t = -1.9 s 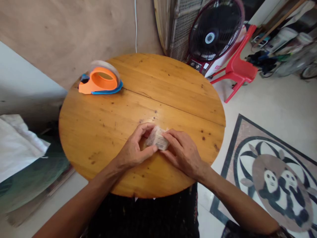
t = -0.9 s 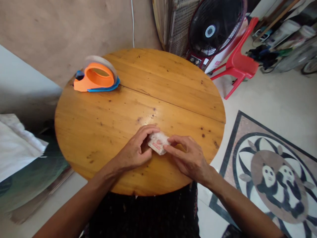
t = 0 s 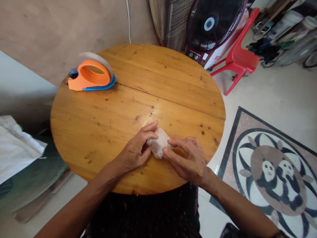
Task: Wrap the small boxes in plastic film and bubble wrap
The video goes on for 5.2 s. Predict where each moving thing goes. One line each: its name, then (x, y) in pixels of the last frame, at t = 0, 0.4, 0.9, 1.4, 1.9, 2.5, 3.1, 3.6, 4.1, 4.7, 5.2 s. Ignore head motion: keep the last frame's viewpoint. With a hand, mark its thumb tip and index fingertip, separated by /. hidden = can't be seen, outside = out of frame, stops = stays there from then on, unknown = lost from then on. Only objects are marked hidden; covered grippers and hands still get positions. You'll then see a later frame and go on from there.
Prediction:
left hand: (151, 147)/(158, 138) (151, 151)/(158, 136) (153, 149)/(155, 135) (153, 145)/(155, 133) (156, 151)/(161, 134) (159, 154)/(164, 136) (159, 154)/(165, 135) stops
right hand: (169, 154)/(165, 152) (168, 153)/(166, 149) (172, 146)/(165, 142) (169, 148)/(164, 146) (168, 145)/(168, 148) (167, 143)/(167, 144) (167, 143)/(165, 143) stops

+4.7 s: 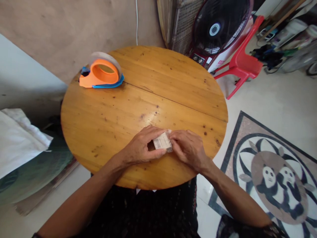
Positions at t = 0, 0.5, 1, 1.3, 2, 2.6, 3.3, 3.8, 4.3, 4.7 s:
small tan box with white label: (162, 141) (162, 142) (162, 142) (162, 142) (162, 142) (161, 145) (160, 150) (161, 152) (160, 157) (161, 157)
bubble wrap sheet: (163, 141) (163, 141) (163, 142) (163, 142) (163, 141) (162, 144) (162, 147) (163, 147) (162, 153) (162, 153)
left hand: (165, 150)/(171, 132) (165, 151)/(172, 132) (165, 152)/(171, 132) (166, 152)/(172, 132) (166, 152)/(171, 132) (168, 151)/(162, 128) (163, 157)/(157, 141) (163, 160)/(157, 148) (159, 163)/(151, 152) (161, 161)/(162, 151)
right hand: (174, 140)/(168, 140) (173, 142)/(168, 141) (174, 142)/(170, 142) (172, 143)/(169, 143) (170, 145)/(171, 140) (170, 143)/(170, 141) (173, 131)/(175, 135) (174, 129)/(176, 133) (172, 132)/(172, 135) (167, 129)/(168, 132)

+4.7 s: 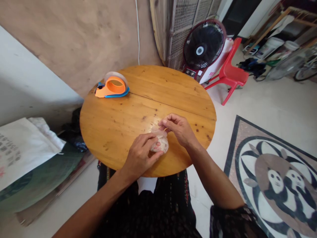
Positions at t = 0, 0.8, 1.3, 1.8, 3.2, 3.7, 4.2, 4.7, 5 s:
left hand: (160, 149)/(160, 140) (162, 147)/(162, 138) (162, 147)/(164, 133) (163, 147)/(165, 134) (163, 148)/(167, 134) (159, 153)/(156, 146) (152, 145)/(151, 145) (141, 139)/(140, 138) (140, 141)/(141, 133)
right hand: (162, 120)/(164, 124) (165, 115)/(167, 117) (166, 112)/(166, 117) (165, 117)/(166, 117) (169, 124)/(170, 115) (169, 123)/(170, 116) (179, 119)/(179, 115) (176, 139)/(177, 127) (182, 139)/(181, 131)

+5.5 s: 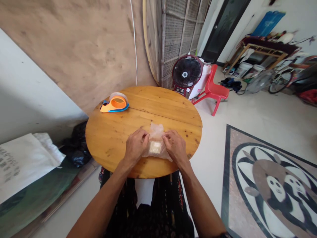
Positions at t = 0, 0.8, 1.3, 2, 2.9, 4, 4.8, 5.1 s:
small tan box with white label: (155, 147) (156, 139) stops
bubble wrap sheet: (156, 141) (155, 135) (157, 138) (155, 136) (154, 149) (154, 147) stops
left hand: (147, 135)/(148, 137) (137, 126)/(138, 130) (142, 132)/(141, 134) (141, 123)/(139, 129) (146, 125)/(145, 128) (151, 125)/(155, 121) (154, 128)/(157, 128) (154, 129)/(157, 128)
right hand: (164, 136)/(164, 138) (174, 125)/(176, 132) (174, 128)/(176, 133) (171, 121)/(173, 127) (172, 123)/(173, 124) (164, 123)/(161, 117) (158, 114)/(161, 118) (158, 114)/(161, 118)

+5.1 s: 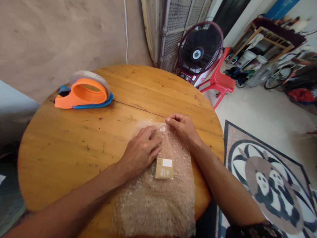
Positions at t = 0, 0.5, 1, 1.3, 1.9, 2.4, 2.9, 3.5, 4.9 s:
left hand: (158, 145)/(162, 143) (158, 145)/(161, 143) (157, 144)/(163, 135) (157, 143)/(163, 137) (152, 131)/(157, 120) (156, 131)/(158, 132) (157, 133)/(160, 136) (160, 136)/(161, 140) (158, 133)/(160, 129)

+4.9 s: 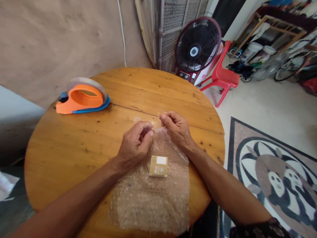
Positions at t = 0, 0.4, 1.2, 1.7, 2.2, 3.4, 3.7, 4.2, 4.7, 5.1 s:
bubble wrap sheet: (153, 180) (152, 180) (151, 180) (150, 183) (151, 182) (151, 181) (151, 182) (151, 180) (151, 178) (149, 173)
left hand: (151, 133)/(153, 129) (152, 133)/(154, 135) (155, 139)/(164, 137) (155, 134)/(155, 130) (157, 133)/(160, 132) (154, 129)/(149, 139) (154, 129)/(152, 138) (154, 131)/(150, 135) (141, 132)/(139, 129) (129, 125)/(126, 133)
right hand: (161, 115)/(162, 123) (163, 114)/(165, 124) (160, 116)/(163, 125) (162, 118)/(159, 124) (159, 123)/(157, 128) (161, 127)/(162, 133) (157, 134)/(159, 132) (158, 128)/(162, 133) (159, 125)/(165, 132) (162, 118)/(167, 129)

